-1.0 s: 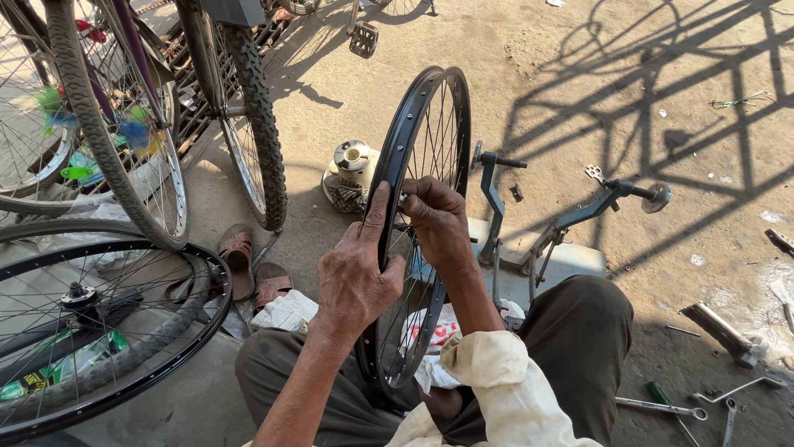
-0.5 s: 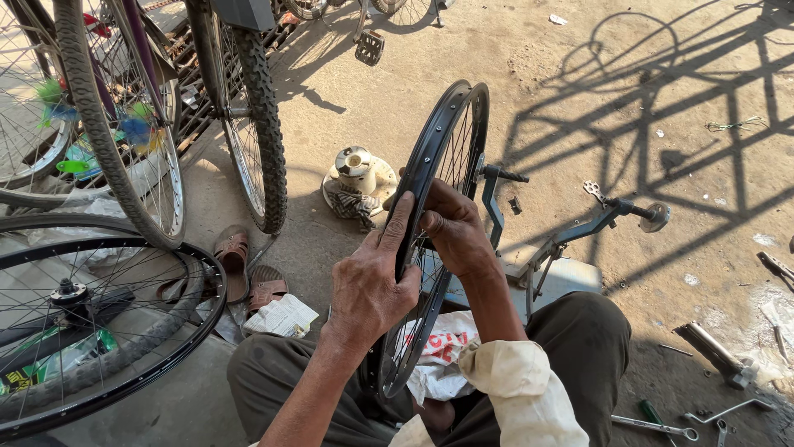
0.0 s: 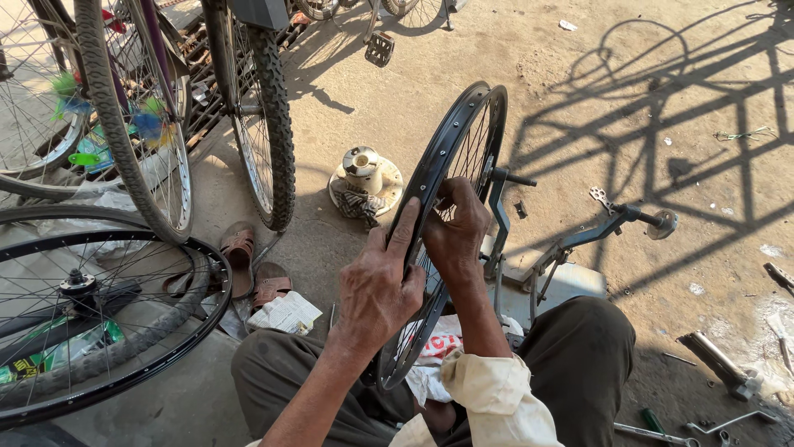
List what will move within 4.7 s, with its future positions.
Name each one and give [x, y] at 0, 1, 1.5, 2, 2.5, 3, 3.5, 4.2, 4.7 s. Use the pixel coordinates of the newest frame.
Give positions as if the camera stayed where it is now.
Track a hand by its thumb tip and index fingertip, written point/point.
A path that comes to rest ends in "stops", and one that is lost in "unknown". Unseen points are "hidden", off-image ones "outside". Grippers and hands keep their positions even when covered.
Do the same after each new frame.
small metal spoke wrench: [440, 207] [434, 230] [436, 219] [444, 207] [442, 201] [425, 209] hidden hidden hidden
left hand: [410, 270]/[405, 200] [415, 280]/[408, 215] [413, 274]/[410, 214] [424, 256]/[420, 194] [418, 254]/[403, 193] [406, 256]/[397, 194] [406, 259]/[397, 196] [429, 243]/[415, 186] [446, 236]/[429, 179]
right hand: [424, 198]/[437, 196] [435, 239]/[433, 218] [433, 221]/[428, 211] [433, 206]/[439, 196] [448, 214]/[447, 206] [420, 218]/[418, 204] [403, 215]/[394, 186] [428, 204]/[440, 187] [445, 208]/[447, 203]

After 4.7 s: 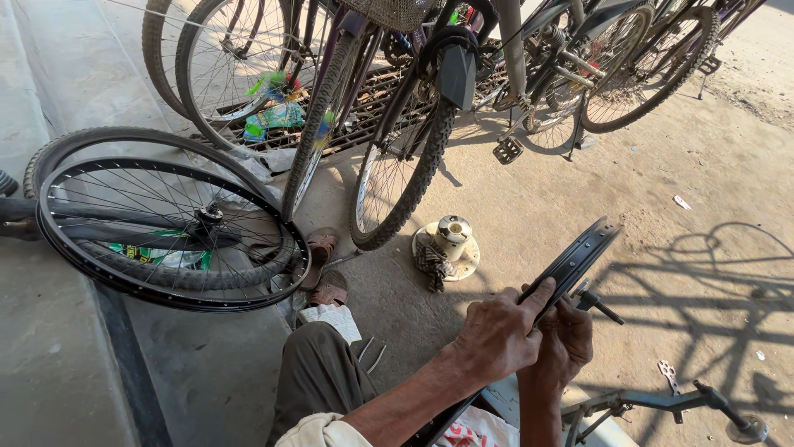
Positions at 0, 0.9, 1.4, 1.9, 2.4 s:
left hand: [539, 333]/[546, 277] [533, 348]/[545, 285] [521, 344]/[540, 282] [525, 341]/[546, 278] [501, 343]/[528, 286]
right hand: [549, 308]/[554, 305] [543, 325]/[550, 315] [545, 310]/[547, 286] [533, 290]/[533, 274] [531, 318]/[528, 285]

